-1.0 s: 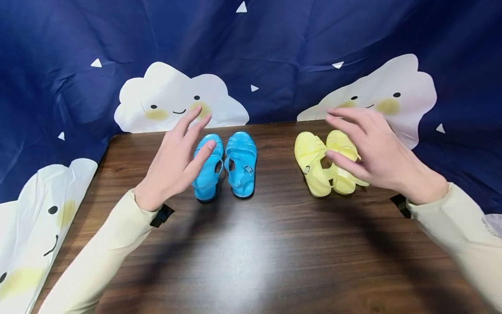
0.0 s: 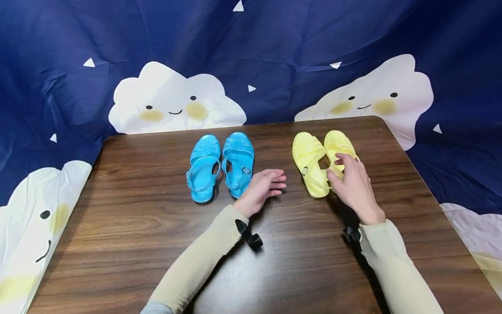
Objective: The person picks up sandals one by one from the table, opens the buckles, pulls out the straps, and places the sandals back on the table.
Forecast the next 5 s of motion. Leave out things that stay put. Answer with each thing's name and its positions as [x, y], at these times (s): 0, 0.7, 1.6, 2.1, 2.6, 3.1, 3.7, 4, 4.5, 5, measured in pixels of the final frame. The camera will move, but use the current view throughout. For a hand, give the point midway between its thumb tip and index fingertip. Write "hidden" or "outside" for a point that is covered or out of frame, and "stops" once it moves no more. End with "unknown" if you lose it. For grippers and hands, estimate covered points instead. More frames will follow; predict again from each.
yellow jelly sandal: [310, 163] [310, 163] [310, 164] [306, 166] [298, 171] [292, 176] [284, 184] [281, 190] [276, 198] [275, 202]
left hand: [287, 173] [312, 175] [315, 174] [309, 175] [299, 179] [291, 184] [282, 193] [278, 200] [272, 210] [271, 216]
right hand: [338, 162] [332, 171] [332, 168] [328, 169] [319, 173] [311, 179] [302, 190] [299, 196] [295, 207] [291, 212]

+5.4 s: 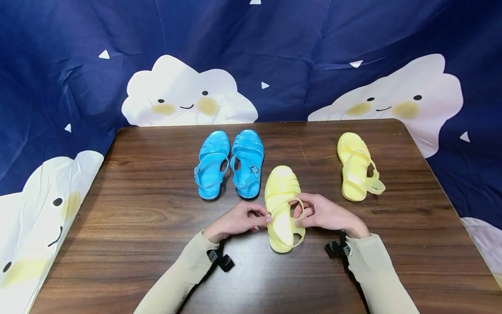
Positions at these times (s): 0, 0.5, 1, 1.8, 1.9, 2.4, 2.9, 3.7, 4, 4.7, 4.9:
right hand: [298, 215] [298, 213] [274, 215] [278, 221] stops

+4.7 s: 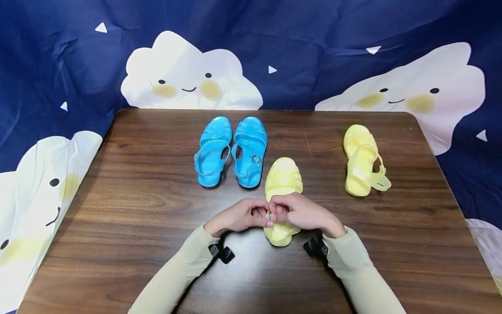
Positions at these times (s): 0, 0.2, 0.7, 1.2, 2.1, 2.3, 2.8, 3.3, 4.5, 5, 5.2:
left hand: [278, 220] [278, 220] [278, 220] [278, 221] [279, 219] [279, 216] [279, 214] [279, 211] stops
right hand: [281, 217] [280, 217] [281, 217] [280, 218] [282, 213] [281, 211] [276, 209] stops

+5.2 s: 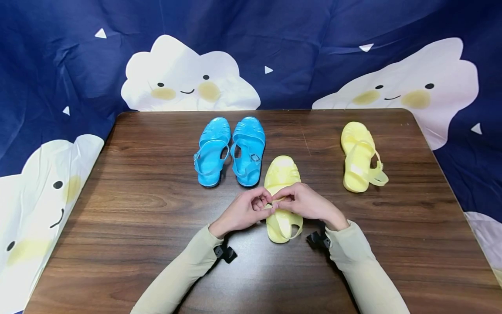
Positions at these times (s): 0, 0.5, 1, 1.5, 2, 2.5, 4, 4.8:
right hand: [278, 204] [278, 205] [279, 205] [280, 204] [281, 204] [283, 204] [293, 184] [278, 214]

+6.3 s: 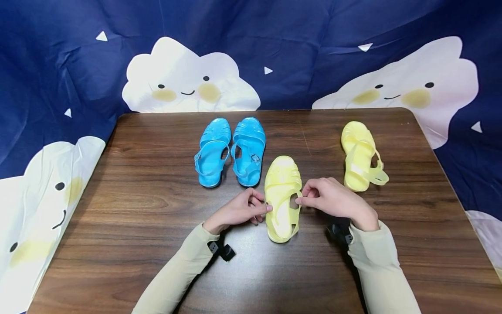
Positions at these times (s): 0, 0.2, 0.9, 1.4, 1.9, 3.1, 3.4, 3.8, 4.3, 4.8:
yellow jelly sandal: [282, 198] [282, 198] [282, 198] [285, 198] [293, 180] [305, 147] [302, 149] stops
left hand: [273, 203] [275, 204] [278, 205] [279, 205] [287, 189] [300, 164] stops
right hand: [307, 202] [305, 209] [293, 215] [296, 215] [302, 198] [315, 161] stops

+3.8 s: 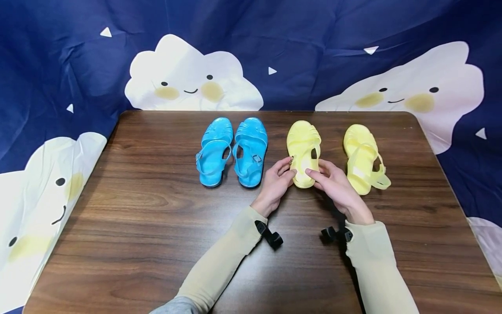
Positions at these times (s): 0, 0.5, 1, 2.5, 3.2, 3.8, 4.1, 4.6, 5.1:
left hand: [300, 163] [301, 163] [301, 163] [338, 160] [358, 174] [360, 168] [359, 168] [363, 165] [366, 167]
right hand: [317, 163] [318, 163] [318, 164] [418, 142] [393, 158] [381, 167] [380, 167] [378, 171] [381, 172]

